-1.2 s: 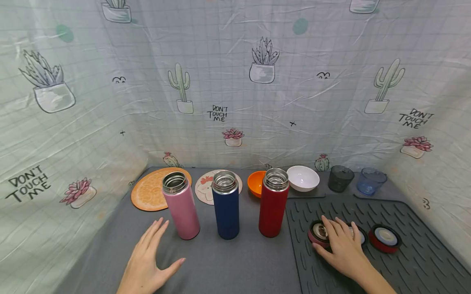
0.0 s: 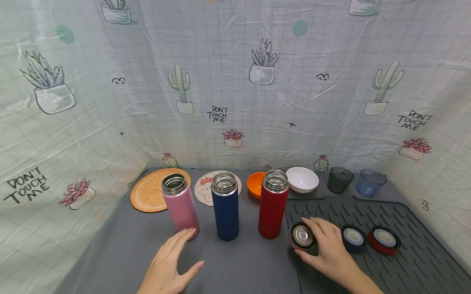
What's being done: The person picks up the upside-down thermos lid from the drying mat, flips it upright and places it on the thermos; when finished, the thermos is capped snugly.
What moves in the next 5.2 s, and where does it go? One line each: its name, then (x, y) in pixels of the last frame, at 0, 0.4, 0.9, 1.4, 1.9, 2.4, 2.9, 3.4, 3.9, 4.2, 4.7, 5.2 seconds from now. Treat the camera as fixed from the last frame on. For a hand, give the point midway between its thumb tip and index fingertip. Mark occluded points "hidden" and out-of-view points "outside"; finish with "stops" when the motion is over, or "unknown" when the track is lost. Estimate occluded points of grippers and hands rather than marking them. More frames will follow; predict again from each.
pink thermos lid with steel top: (302, 237) (285, 242) (252, 246) (238, 243) (234, 235) (233, 233) (241, 238) (241, 237) (241, 221) (233, 213) (214, 202) (183, 198)
left hand: (198, 247) (218, 244) (241, 240) (239, 239) (235, 234) (231, 233) (234, 242) (238, 240) (194, 213) (162, 196) (172, 196) (174, 196)
right hand: (296, 236) (278, 242) (247, 247) (235, 245) (237, 237) (239, 231) (236, 235) (238, 235) (237, 221) (229, 213) (210, 202) (179, 198)

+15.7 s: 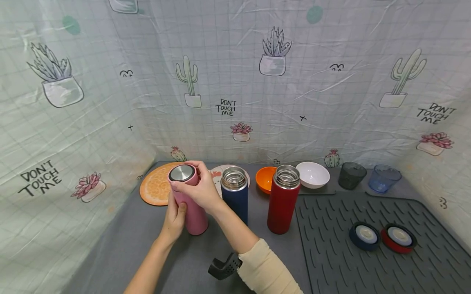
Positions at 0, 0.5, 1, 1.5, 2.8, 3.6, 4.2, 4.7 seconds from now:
navy blue thermos lid: (365, 236) (365, 236) (365, 236) (365, 236) (365, 236) (364, 234) (361, 235) (338, 232)
left hand: (180, 190) (180, 190) (179, 189) (179, 191) (166, 235) (217, 240) (217, 237) (230, 238)
right hand: (178, 173) (178, 174) (178, 174) (190, 180) (317, 223) (352, 231) (354, 232) (330, 228)

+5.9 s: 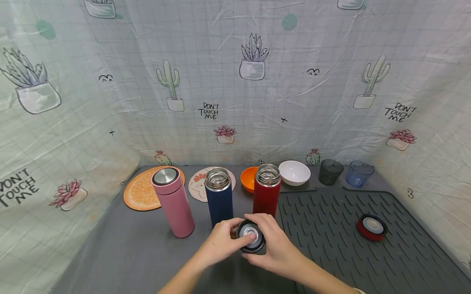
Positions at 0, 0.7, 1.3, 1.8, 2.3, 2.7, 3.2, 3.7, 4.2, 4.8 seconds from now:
navy blue thermos lid: (251, 237) (231, 211) (242, 218) (243, 214) (228, 188) (218, 176) stops
left hand: (252, 231) (233, 212) (238, 222) (228, 210) (208, 189) (217, 193) stops
right hand: (242, 236) (238, 212) (237, 216) (238, 212) (226, 186) (216, 173) (214, 171) (216, 169) stops

